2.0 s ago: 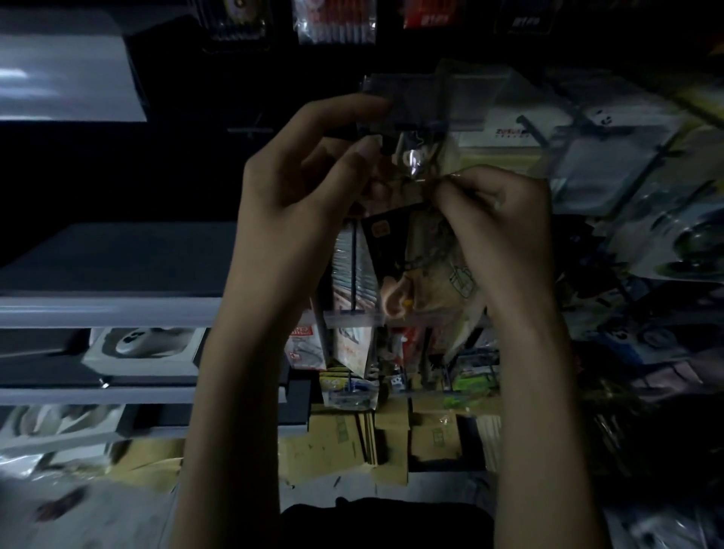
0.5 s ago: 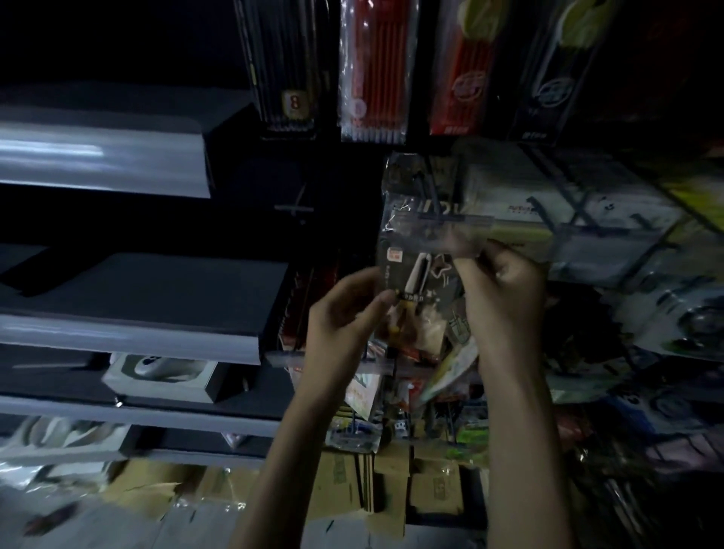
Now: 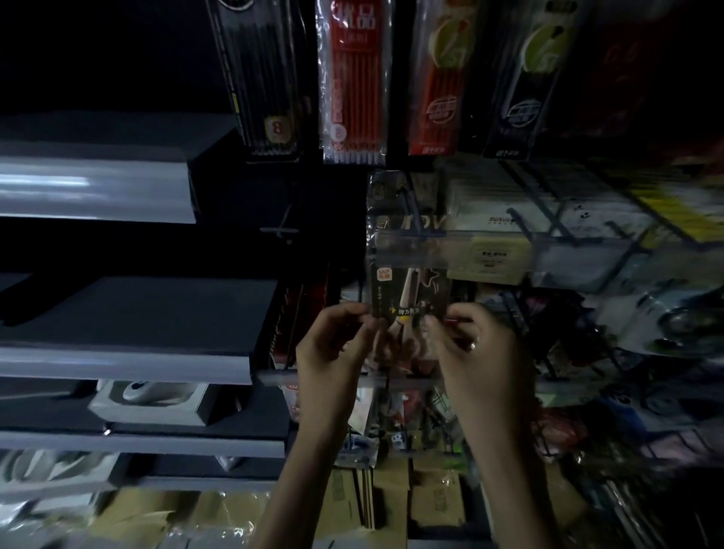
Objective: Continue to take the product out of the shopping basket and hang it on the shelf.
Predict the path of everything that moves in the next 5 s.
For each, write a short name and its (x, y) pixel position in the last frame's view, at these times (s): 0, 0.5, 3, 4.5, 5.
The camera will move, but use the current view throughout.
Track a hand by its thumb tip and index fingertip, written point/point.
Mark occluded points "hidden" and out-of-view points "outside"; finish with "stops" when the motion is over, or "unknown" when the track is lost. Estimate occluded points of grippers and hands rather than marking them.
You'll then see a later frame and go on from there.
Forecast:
pink scissors pack: (407, 289) (405, 275) (401, 257) stops
mint green scissors pack: (436, 380) (430, 389) (422, 457) (439, 413) (439, 378)
left hand: (371, 326)/(368, 314) (376, 322)/(369, 305) (387, 518)/(395, 478) (379, 325)/(377, 308) (390, 263)/(404, 235)
right hand: (428, 314)/(439, 315) (422, 306)/(435, 307) (469, 347)/(440, 379) (453, 363)/(450, 365) (455, 309)/(445, 317)

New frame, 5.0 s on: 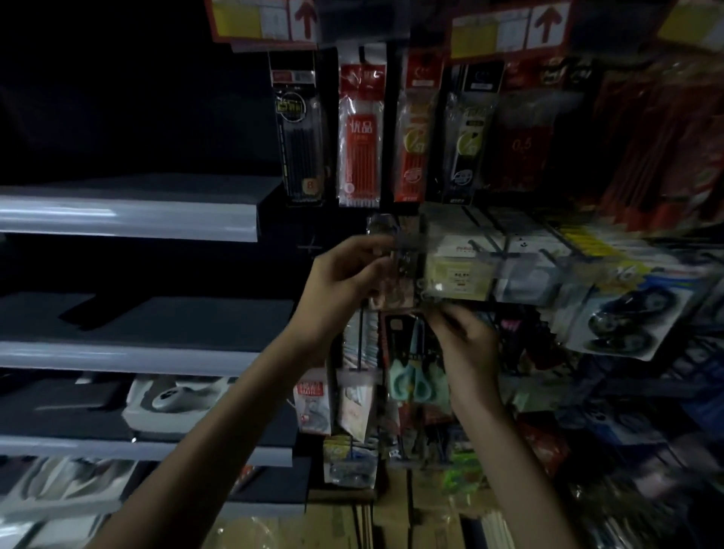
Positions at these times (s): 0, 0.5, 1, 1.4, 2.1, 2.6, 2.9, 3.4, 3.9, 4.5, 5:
mint green scissors pack: (416, 345) (401, 310) (398, 303) (395, 306) (399, 306) (395, 305) (395, 296) (394, 278) stops
clear plastic price tag holder: (402, 251) (402, 232) (406, 235) (402, 254) (401, 261) stops
left hand: (382, 264)/(390, 248) (373, 260)/(384, 240) (374, 267)/(386, 243) (374, 283)/(380, 265) (377, 321)/(377, 307) (378, 330)/(367, 299) (384, 323)/(367, 290) (383, 304)/(371, 280) (381, 309)/(373, 288) (377, 315)/(380, 294) (376, 321)/(370, 300)
right hand: (428, 301)/(421, 308) (418, 268)/(409, 277) (409, 262)/(404, 268) (408, 265)/(406, 271) (411, 280)/(423, 272) (401, 334)/(431, 294) (401, 327)/(432, 285) (400, 296)/(426, 271) (387, 312)/(415, 282) (386, 314)/(412, 279) (391, 319)/(415, 289)

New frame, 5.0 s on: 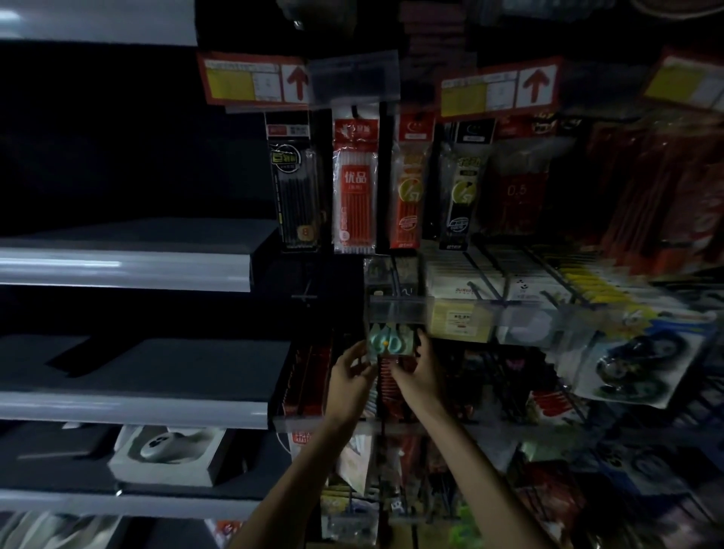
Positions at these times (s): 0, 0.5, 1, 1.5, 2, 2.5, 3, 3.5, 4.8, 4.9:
left hand: (374, 366)/(369, 342) (352, 413)/(348, 387) outside outside unknown
right hand: (390, 362)/(415, 330) (392, 405)/(404, 371) outside/(283, 523) outside outside unknown

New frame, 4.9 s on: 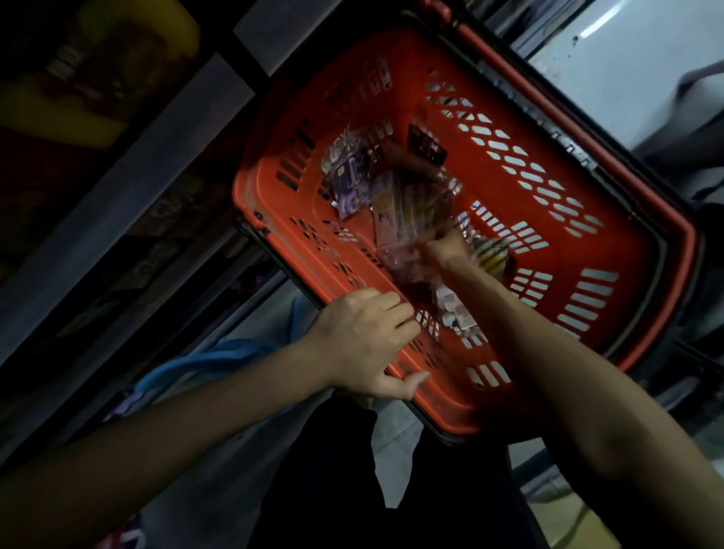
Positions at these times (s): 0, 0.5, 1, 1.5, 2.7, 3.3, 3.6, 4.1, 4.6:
purple scissors pack: (413, 232) (441, 247) (430, 227) (410, 218) (338, 181) (360, 185) (381, 213) (473, 247) outside
purple scissors pack: hidden hidden hidden hidden (395, 215) (437, 218) (469, 237) (697, 355) outside
left hand: (425, 366)/(394, 334) (411, 302)/(425, 253) (397, 245)/(406, 219) (384, 236)/(386, 217) (334, 178)/(368, 199) (395, 235)/(392, 209) (383, 196)/(402, 215) (469, 213)/(444, 132) unknown
right hand: (413, 249)/(419, 250) (466, 258)/(469, 236) (464, 226)/(448, 241) (440, 221)/(459, 227) (415, 237)/(393, 232) (465, 168)/(440, 182) (541, 163)/(485, 190) outside unknown

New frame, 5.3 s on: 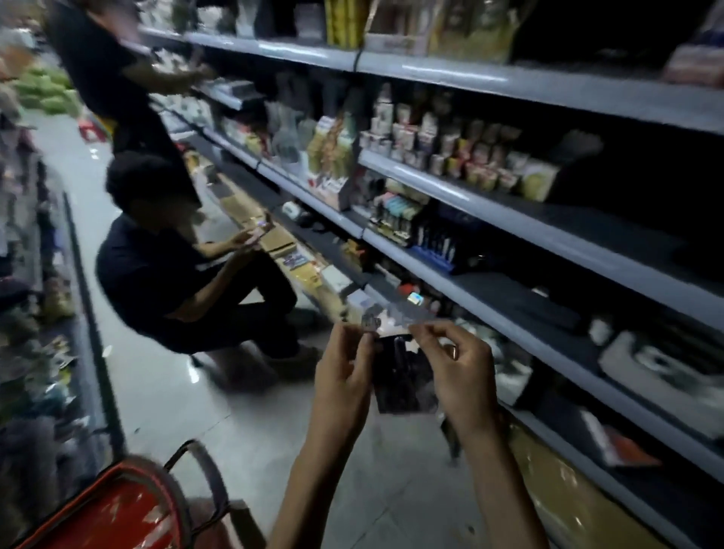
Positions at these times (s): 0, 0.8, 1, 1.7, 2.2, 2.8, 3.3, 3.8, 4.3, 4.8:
purple scissors pack: (398, 362) outside outside hidden hidden hidden hidden hidden outside outside
purple scissors pack: (448, 421) outside outside hidden hidden hidden hidden hidden outside outside
left hand: (373, 335)/(379, 344) outside outside unknown
right hand: (421, 326)/(416, 332) outside outside unknown

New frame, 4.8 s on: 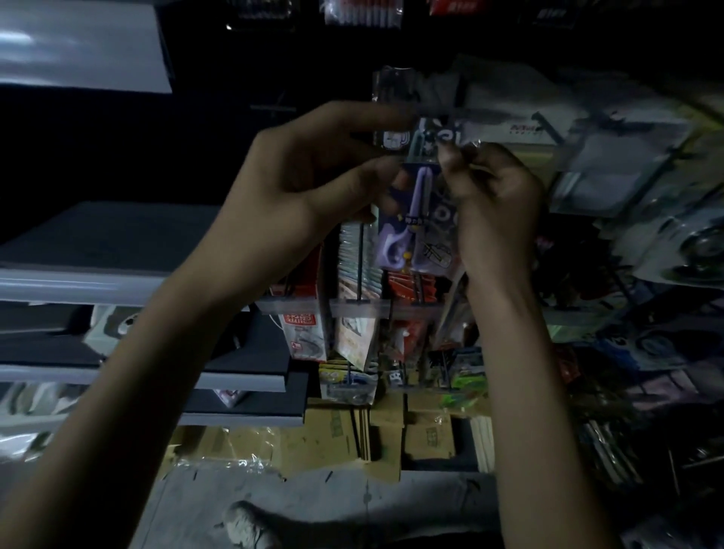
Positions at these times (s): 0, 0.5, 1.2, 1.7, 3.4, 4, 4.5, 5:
purple scissors pack: (419, 198) (414, 202) (420, 202) (418, 196) (409, 165) (415, 160) stops
purple scissors pack: (448, 263) (448, 266) (451, 310) (447, 311) hidden hidden (402, 299) (421, 303)
clear plastic price tag holder: (436, 117) (443, 135) stops
left hand: (387, 176)/(398, 132) (371, 229)/(366, 199) (384, 237)/(378, 232) (384, 240)/(380, 238) (376, 224)/(371, 194) (412, 314)/(411, 290) (373, 343)/(386, 325) (400, 342)/(406, 336)
right hand: (450, 150)/(443, 161) (444, 162)/(446, 168) (438, 218)/(449, 227) (431, 220)/(447, 230) (422, 193)/(432, 211) unknown

